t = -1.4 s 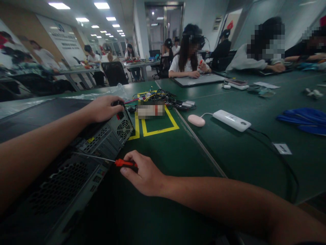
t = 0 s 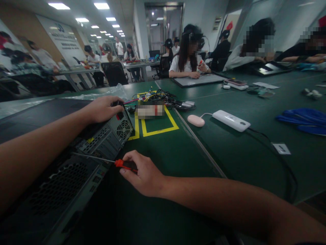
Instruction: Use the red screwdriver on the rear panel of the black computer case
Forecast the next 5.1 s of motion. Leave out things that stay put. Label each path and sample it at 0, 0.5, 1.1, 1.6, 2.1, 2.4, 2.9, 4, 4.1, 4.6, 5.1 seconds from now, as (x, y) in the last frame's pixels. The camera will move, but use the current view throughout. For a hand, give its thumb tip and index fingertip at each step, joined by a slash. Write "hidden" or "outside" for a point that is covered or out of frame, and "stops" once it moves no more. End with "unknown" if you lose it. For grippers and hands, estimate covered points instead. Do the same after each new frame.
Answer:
red and black screwdriver: (118, 163) (118, 163) (118, 163) (118, 163) (119, 161) (120, 162) (119, 164) (119, 164) (119, 164) (118, 165) (120, 171)
right hand: (120, 171)/(123, 164) (119, 171)/(121, 164) (120, 167)/(119, 167) (122, 172)/(124, 165) (122, 167)/(120, 162) (123, 171)/(125, 160) (123, 173)/(125, 167) (123, 173)/(124, 168) (122, 174)/(124, 168) (120, 175)/(122, 168) (123, 179)/(125, 175)

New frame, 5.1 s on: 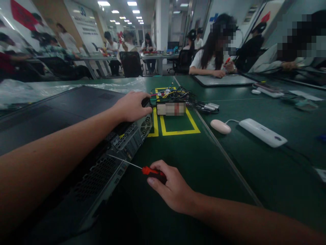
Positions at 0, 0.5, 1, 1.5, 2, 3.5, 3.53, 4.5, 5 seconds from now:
red and black screwdriver: (145, 170) (147, 163) (148, 163) (147, 161) (148, 162) (147, 163) stops
right hand: (148, 180)/(149, 175) (147, 171)/(150, 166) (147, 170)/(150, 165) (149, 167)/(148, 163) (149, 167)/(148, 164) (147, 170)/(146, 164) (146, 170)/(146, 164) (145, 168)/(147, 175) (143, 170)/(148, 167)

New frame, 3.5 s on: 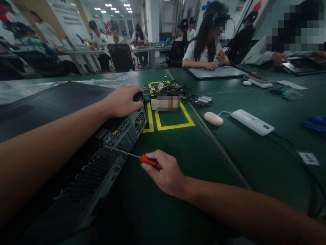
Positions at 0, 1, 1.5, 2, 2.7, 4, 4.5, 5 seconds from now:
right hand: (142, 165)/(141, 160) (140, 164)/(143, 171) (139, 166)/(143, 162) (144, 161)/(148, 170) (143, 161)/(143, 165) (143, 161)/(145, 158) stops

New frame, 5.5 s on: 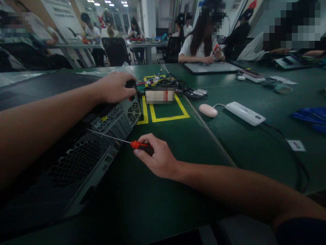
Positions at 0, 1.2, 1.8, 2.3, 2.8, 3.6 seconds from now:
red and black screwdriver: (134, 144) (132, 146) (130, 146) (131, 146) (130, 148) (130, 152)
left hand: (137, 90)/(136, 82) (136, 90)/(135, 82) (137, 91)/(133, 81) (137, 90)/(132, 81) (134, 89)/(129, 79) (136, 92)/(133, 81)
right hand: (135, 151)/(138, 146) (130, 153)/(135, 147) (127, 154)/(132, 147) (128, 154)/(132, 148) (128, 157)/(134, 151) (128, 160)/(133, 153)

